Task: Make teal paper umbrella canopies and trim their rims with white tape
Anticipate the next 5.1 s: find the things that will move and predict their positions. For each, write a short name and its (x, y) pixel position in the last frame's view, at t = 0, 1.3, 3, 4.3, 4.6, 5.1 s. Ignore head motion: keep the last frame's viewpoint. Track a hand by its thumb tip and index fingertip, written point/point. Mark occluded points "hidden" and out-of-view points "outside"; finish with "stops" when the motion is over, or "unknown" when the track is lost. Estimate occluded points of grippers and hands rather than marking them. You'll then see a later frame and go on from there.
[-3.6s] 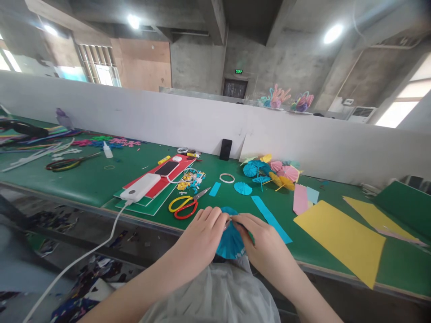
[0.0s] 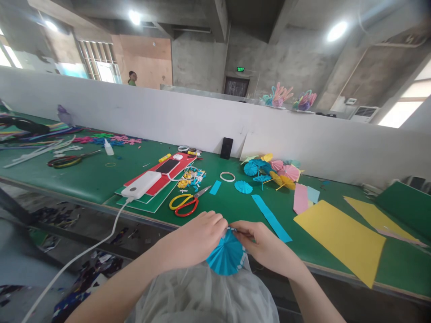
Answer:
teal pleated paper canopy with white rim tape: (226, 251) (227, 238) hidden (232, 144) (228, 146) (231, 154)
left hand: (211, 234)/(211, 243) (216, 225)/(220, 232) (230, 142)/(230, 142) (233, 152)/(236, 156) (231, 154)/(233, 156) (228, 151)/(229, 155)
right hand: (236, 232)/(228, 242) (234, 226)/(224, 228) unknown

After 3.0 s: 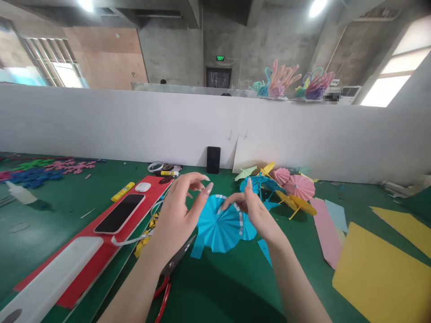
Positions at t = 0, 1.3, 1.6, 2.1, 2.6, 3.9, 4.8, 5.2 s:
teal pleated paper canopy with white rim tape: hidden (216, 190) (211, 190) (219, 205) (213, 200) (218, 210) (218, 219) (216, 228)
left hand: (211, 191)/(211, 185) (220, 215)/(227, 223) (217, 217)/(222, 223) (210, 205)/(213, 215) (216, 205)/(217, 216) (211, 215)/(213, 221) (210, 207)/(216, 210) (210, 211)/(212, 214)

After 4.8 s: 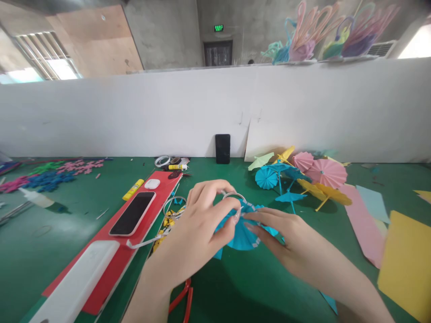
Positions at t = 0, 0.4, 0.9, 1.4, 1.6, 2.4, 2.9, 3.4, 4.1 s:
teal pleated paper canopy with white rim tape: (242, 227) (241, 239) (243, 243) (248, 241) (247, 243) (248, 250) (244, 245) (247, 240) (256, 253)
left hand: (230, 214)/(238, 217) (231, 218)/(234, 221) (233, 222)/(236, 226) (234, 226)/(240, 230) (235, 223)/(240, 227) (235, 225)/(240, 231) (235, 219)/(238, 226) (233, 204)/(229, 217) (242, 210)/(232, 229)
right hand: (253, 226)/(238, 221) (255, 232)/(244, 233) (249, 218)/(235, 213) (251, 218)/(237, 217) (249, 220)/(237, 217) (248, 226)/(233, 225) (250, 223)/(239, 232) (253, 218)/(241, 223) (254, 215)/(247, 223)

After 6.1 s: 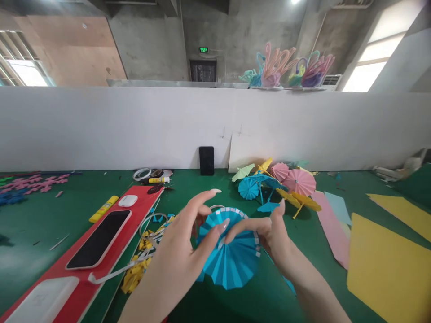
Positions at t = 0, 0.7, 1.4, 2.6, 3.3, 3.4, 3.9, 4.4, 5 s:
teal pleated paper canopy with white rim tape: (228, 248) (223, 210) (224, 210) (240, 237) (237, 244) (237, 243) (236, 240) stops
left hand: (215, 221)/(214, 195) (235, 247)/(247, 242) (220, 237)/(237, 229) (221, 233)/(232, 223) (204, 261)/(218, 257) (211, 256)/(219, 256) (201, 258)/(218, 251) (214, 250)/(219, 260) (212, 230)/(220, 239)
right hand: (271, 203)/(223, 246) (240, 215)/(220, 205) (246, 214)/(223, 207) (242, 231)/(229, 230) (249, 247)/(229, 253) (251, 246)/(229, 252) (251, 245)/(228, 248) (246, 242)/(223, 242) (244, 239)/(226, 231)

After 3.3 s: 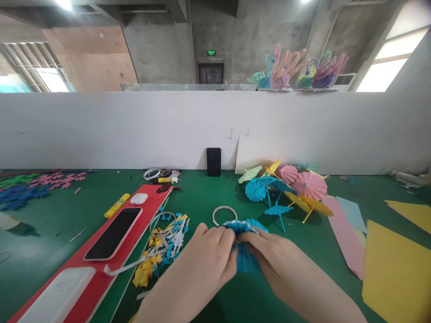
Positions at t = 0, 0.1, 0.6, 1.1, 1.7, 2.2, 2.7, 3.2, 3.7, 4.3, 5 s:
teal pleated paper canopy with white rim tape: (244, 244) (245, 243) (244, 240) (242, 239) (246, 238) (247, 249) (250, 276) (248, 282) (247, 286) stops
left hand: (213, 259)/(226, 256) (219, 255)/(227, 255) (210, 257)/(226, 251) (223, 249)/(227, 259) (221, 229)/(228, 238) (224, 233)/(231, 242) (225, 250)/(232, 263) (230, 252)/(229, 267) (228, 255)/(222, 268) (230, 256)/(223, 270) (230, 257)/(224, 272)
right hand: (257, 248)/(237, 253) (259, 247)/(237, 252) (259, 246)/(236, 247) (254, 243)/(231, 241) (253, 239)/(235, 231) (258, 239)/(247, 231) (244, 239)/(230, 247) (243, 247)/(234, 261) (242, 251)/(233, 264) (242, 250)/(236, 266) (243, 249)/(232, 262)

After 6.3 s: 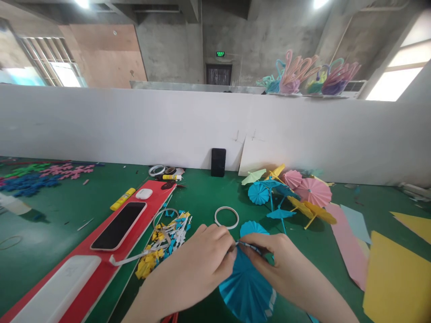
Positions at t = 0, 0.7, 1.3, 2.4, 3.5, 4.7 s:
teal pleated paper canopy with white rim tape: (246, 282) (260, 279) (245, 264) stops
scissors with red and yellow handles: (172, 319) (172, 319) (169, 300) (211, 210) (187, 207) (208, 205)
left hand: (233, 250)/(228, 263) (214, 214)/(210, 228) outside/(155, 303) (193, 200)/(200, 193) (171, 201)/(182, 195) (191, 211)/(195, 199)
right hand: (245, 245)/(241, 264) (257, 242)/(251, 249) (258, 222)/(252, 220) (259, 205)/(244, 206) (231, 213)/(225, 206) (250, 198)/(236, 207)

